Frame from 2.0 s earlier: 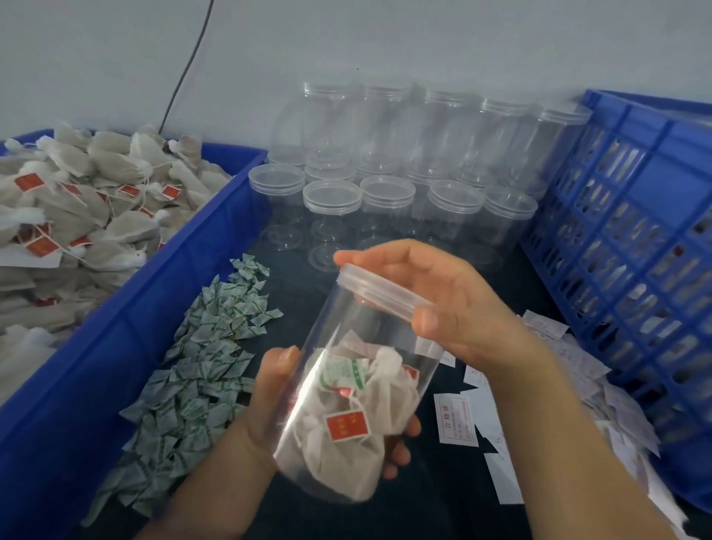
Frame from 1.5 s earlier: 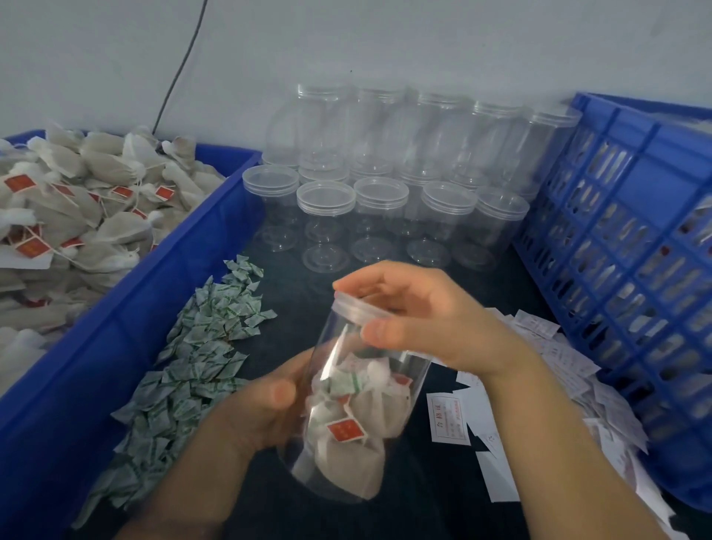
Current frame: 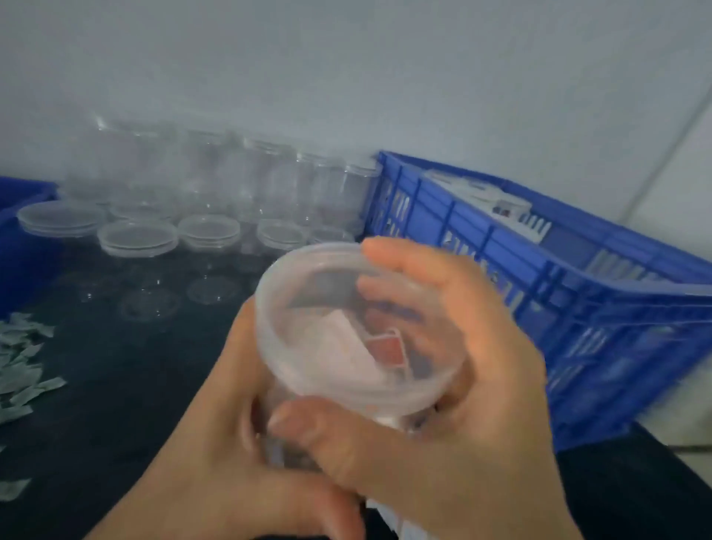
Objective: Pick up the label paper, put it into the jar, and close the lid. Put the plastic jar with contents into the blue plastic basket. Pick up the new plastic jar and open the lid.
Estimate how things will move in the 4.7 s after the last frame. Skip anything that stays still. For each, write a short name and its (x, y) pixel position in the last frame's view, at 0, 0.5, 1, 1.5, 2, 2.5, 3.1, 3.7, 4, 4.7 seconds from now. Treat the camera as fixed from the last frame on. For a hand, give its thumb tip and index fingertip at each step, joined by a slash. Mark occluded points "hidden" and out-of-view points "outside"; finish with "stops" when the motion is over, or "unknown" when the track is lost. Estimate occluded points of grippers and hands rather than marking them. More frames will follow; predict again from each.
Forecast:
clear plastic jar filled with tea bags: hidden (614, 112) (519, 197) (484, 215) hidden hidden hidden hidden hidden hidden
clear round screw lid: hidden (675, 27) (529, 173) (485, 208) hidden hidden hidden hidden hidden hidden
clear plastic jar: (144, 273) (144, 273) (144, 273) (144, 273) (144, 273) (144, 273) (138, 281) (144, 405) (155, 400) (156, 403)
clear round screw lid: (138, 236) (138, 236) (138, 236) (138, 236) (138, 236) (138, 236) (134, 239) (133, 357) (155, 346) (147, 361)

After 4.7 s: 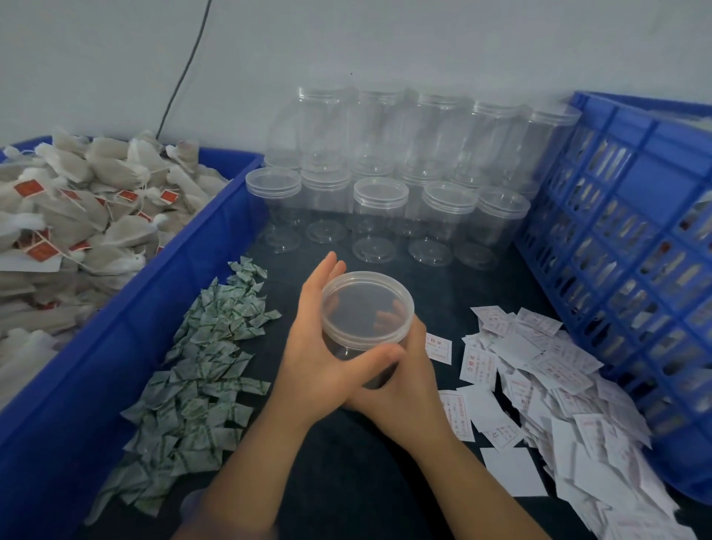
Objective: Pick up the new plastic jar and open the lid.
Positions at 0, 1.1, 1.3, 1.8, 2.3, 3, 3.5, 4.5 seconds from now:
left hand: (396, 349)/(341, 255) (389, 338)/(334, 257) (388, 339)/(346, 262) (390, 346)/(347, 282) (394, 341)/(356, 259) (377, 334)/(341, 257) (375, 334)/(347, 262) (383, 339)/(341, 256)
right hand: (322, 376)/(372, 298) (325, 369)/(373, 290) (326, 369)/(373, 292) stops

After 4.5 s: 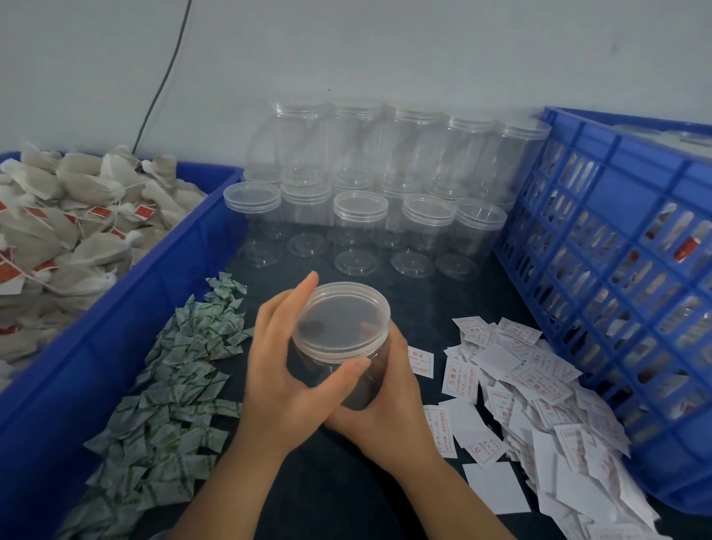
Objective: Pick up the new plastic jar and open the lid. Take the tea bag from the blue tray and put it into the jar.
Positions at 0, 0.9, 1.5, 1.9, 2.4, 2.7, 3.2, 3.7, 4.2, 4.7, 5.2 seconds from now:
clear plastic jar: (343, 356) (346, 354) (347, 354) (346, 353) (347, 351) (325, 369) (310, 371) (259, 336) (240, 341) stops
clear round screw lid: (342, 320) (347, 318) (343, 313) (267, 302) (301, 338) (275, 311) stops
white tea bag with red tag: hidden hidden hidden hidden hidden hidden hidden hidden (167, 260) (218, 351) (222, 350)
left hand: (359, 357)/(315, 273) (359, 358)/(327, 280) (356, 353)/(332, 297) (239, 298)/(269, 302) (302, 319)/(282, 293) (261, 309)/(325, 313) (240, 224)/(244, 188) outside (185, 221)/(188, 235) (115, 230)/(148, 216) (79, 321)/(75, 314)
right hand: (309, 388)/(355, 303) (311, 387)/(364, 303) (308, 384)/(366, 306) (307, 407)/(376, 305) (304, 409)/(370, 304) (295, 442)/(334, 320) (278, 451)/(320, 328) (222, 414)/(271, 303) (203, 421)/(250, 302) (196, 428)/(245, 310) (200, 426)/(245, 312)

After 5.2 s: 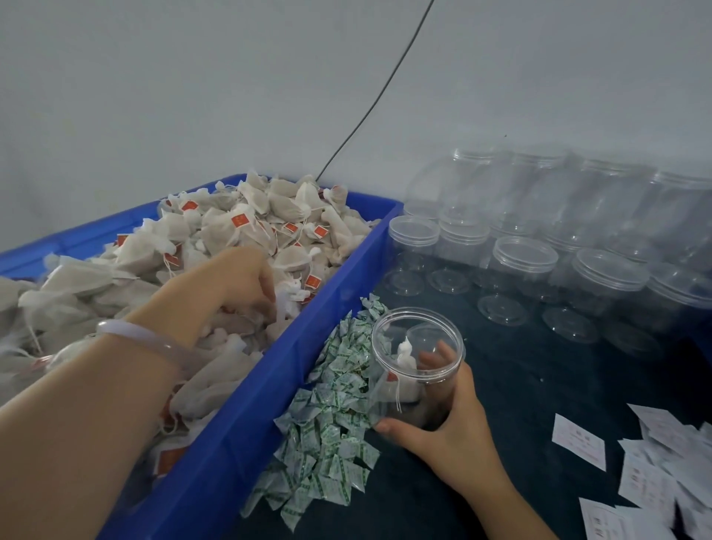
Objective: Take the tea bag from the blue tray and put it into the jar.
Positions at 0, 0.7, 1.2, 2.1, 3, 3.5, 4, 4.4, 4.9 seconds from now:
white tea bag with red tag: (400, 375) (402, 380) (398, 375) (395, 378) (393, 387) (391, 391) stops
white tea bag with red tag: (280, 303) (411, 310) (413, 394) (413, 398) (415, 397) (417, 407) stops
white tea bag with red tag: hidden hidden hidden hidden (417, 322) (412, 370) stops
left hand: (275, 315)/(275, 309) (397, 287)/(412, 280) (316, 232)/(338, 216) (283, 300)/(301, 294) (396, 294)/(402, 294) (344, 259)/(363, 244) (276, 284)/(283, 272) (237, 267)/(220, 235) (260, 244)/(245, 243)

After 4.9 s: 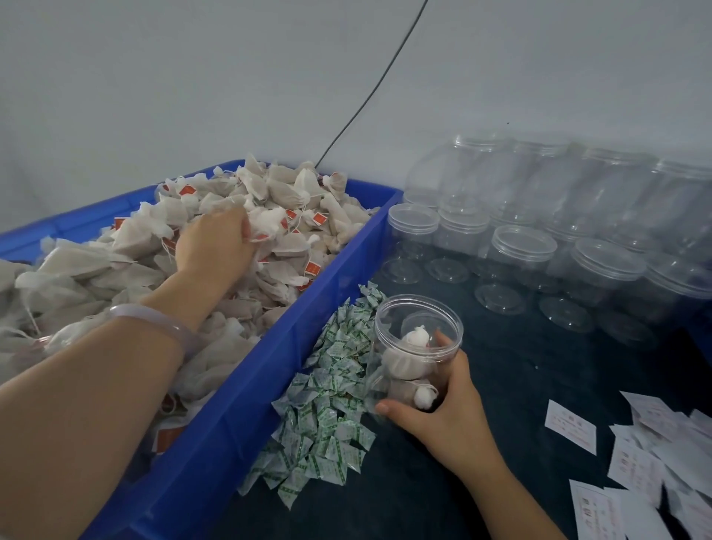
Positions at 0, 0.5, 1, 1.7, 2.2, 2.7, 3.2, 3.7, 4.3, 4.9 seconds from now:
white tea bag with red tag: (407, 355) (409, 356) (408, 362) (409, 360) (407, 364) (412, 364) stops
white tea bag with red tag: (265, 226) (410, 277) (419, 311) (411, 301) (414, 324) (422, 322) stops
left hand: (257, 230)/(243, 228) (421, 272)/(407, 265) (419, 292)/(422, 293) (395, 274)/(388, 277) (418, 285)/(408, 283) (304, 239)/(308, 233) (254, 270)/(252, 245) (240, 252)/(222, 243) (231, 208)/(264, 189) (269, 226)/(271, 214)
right hand: (374, 418)/(426, 337) (374, 411)/(421, 338) (373, 409)/(416, 336) (374, 411)/(417, 337) (373, 411)/(416, 333) (385, 411)/(419, 338) (391, 412)/(416, 347) stops

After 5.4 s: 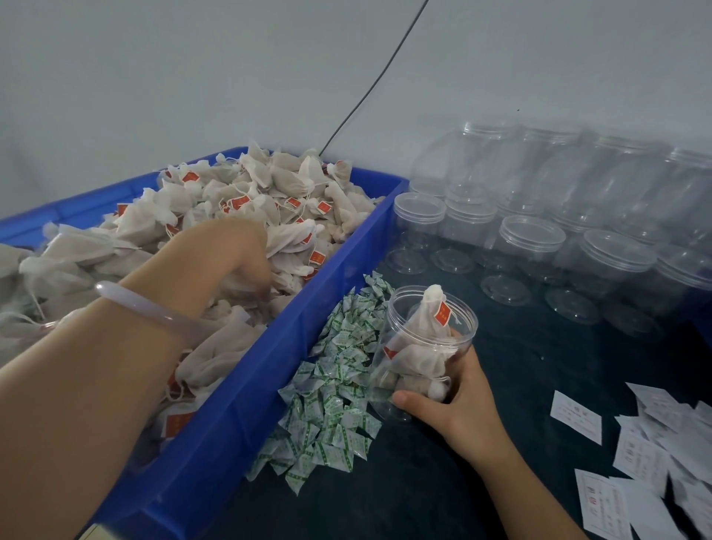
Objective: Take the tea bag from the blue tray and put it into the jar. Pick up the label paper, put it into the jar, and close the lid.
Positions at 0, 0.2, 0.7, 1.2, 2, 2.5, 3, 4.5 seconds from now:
clear plastic jar: (423, 352) (422, 352) (419, 352) (418, 355) (503, 379) (498, 402) (504, 405) (509, 401)
white tea bag with red tag: (428, 316) (427, 316) (425, 316) (422, 321) (514, 343) (507, 367) (516, 375) (516, 372)
white tea bag with red tag: hidden hidden (386, 236) (408, 361) (493, 392) (489, 424) (495, 427) (497, 436)
small green and white sachet: hidden hidden hidden hidden hidden hidden (533, 335) (507, 405)
white label paper with red print: (576, 418) (576, 418) (576, 418) (576, 418) (576, 418) (576, 418) (576, 418) (620, 374)
left hand: (269, 294)/(248, 272) (226, 279)/(234, 251) (391, 228)/(407, 219) (427, 276)/(428, 295) (383, 348)/(357, 344) (374, 353)/(365, 364) (551, 363)/(529, 333) (460, 336)/(517, 349)
right hand: (394, 405)/(421, 341) (393, 404)/(420, 338) (387, 406)/(418, 332) (387, 405)/(416, 331) (462, 429)/(508, 368) (463, 461)/(508, 378) (466, 460)/(510, 377) (611, 380)/(614, 358)

